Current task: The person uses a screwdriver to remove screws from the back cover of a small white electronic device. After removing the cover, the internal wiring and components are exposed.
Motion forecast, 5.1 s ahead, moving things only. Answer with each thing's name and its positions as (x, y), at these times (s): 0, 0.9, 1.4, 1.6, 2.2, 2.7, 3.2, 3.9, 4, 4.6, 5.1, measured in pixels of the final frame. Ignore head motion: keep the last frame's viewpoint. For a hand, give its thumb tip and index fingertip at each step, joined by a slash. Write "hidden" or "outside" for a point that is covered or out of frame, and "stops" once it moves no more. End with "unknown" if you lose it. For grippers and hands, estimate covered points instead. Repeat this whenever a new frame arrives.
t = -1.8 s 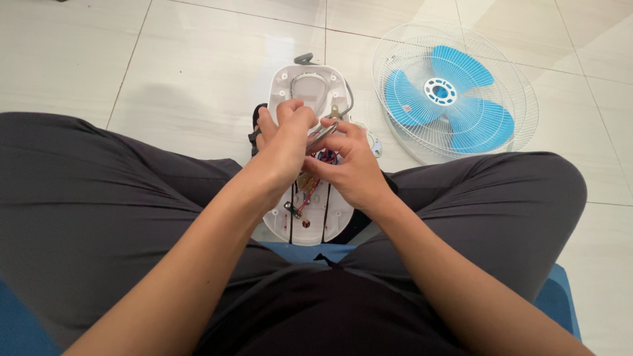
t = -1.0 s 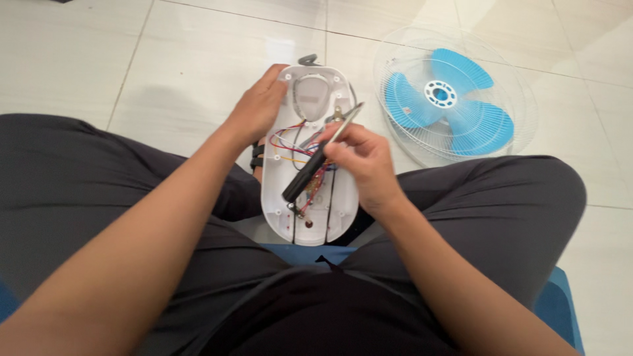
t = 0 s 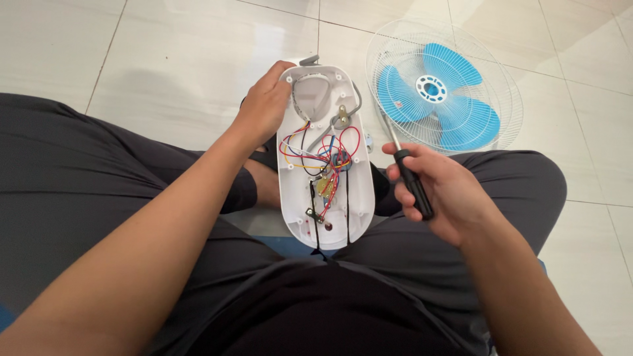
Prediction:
black-handled screwdriver: (405, 163) (397, 193) (384, 189) (376, 200) (373, 200) (372, 199) (366, 188) (353, 179) (353, 172) (362, 168) (365, 169)
right hand: (411, 160)/(387, 152) (394, 208)/(388, 180) (386, 203)/(373, 175) (373, 215)/(366, 188) (370, 210)/(361, 187) (371, 209)/(361, 187) (380, 201)/(378, 173) (357, 186)/(375, 170) (353, 180)/(378, 170) (371, 169)/(395, 158) (376, 176)/(389, 153)

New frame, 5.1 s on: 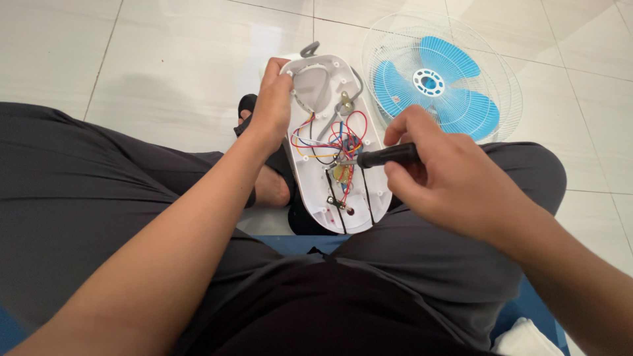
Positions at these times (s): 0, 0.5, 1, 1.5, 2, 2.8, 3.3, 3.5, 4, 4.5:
black-handled screwdriver: (370, 159) (369, 156) (375, 154) (372, 155) (374, 157) (373, 156) (375, 157) (374, 156) (375, 160) (379, 171)
right hand: (381, 166)/(392, 143) (379, 140)/(378, 125) (386, 137)/(394, 132) (389, 146)/(416, 150) (395, 157)/(416, 150) (393, 149)/(409, 139) (396, 146)/(414, 150) (386, 150)/(400, 133) (389, 167)/(403, 147) (388, 185)/(384, 163)

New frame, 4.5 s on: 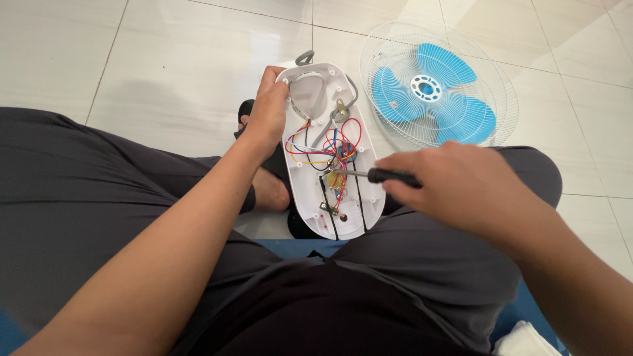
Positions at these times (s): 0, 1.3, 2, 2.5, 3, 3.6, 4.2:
black-handled screwdriver: (377, 175) (388, 169) (385, 165) (390, 166) (387, 167) (382, 158) (383, 138)
right hand: (385, 189)/(381, 168) (394, 184)/(380, 162) (392, 179)/(377, 159) (399, 180)/(384, 163) (393, 182)/(379, 164) (394, 166)/(374, 152) (399, 138)/(402, 123)

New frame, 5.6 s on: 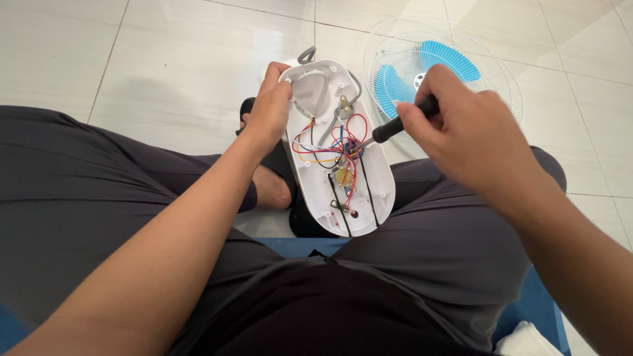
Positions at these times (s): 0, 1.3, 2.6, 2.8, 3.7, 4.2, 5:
right hand: (400, 108)/(425, 109) (405, 114)/(433, 128) (403, 129)/(410, 128) (403, 136)/(407, 121) (407, 119)/(426, 130) (411, 118)/(431, 122) (412, 115)/(438, 129)

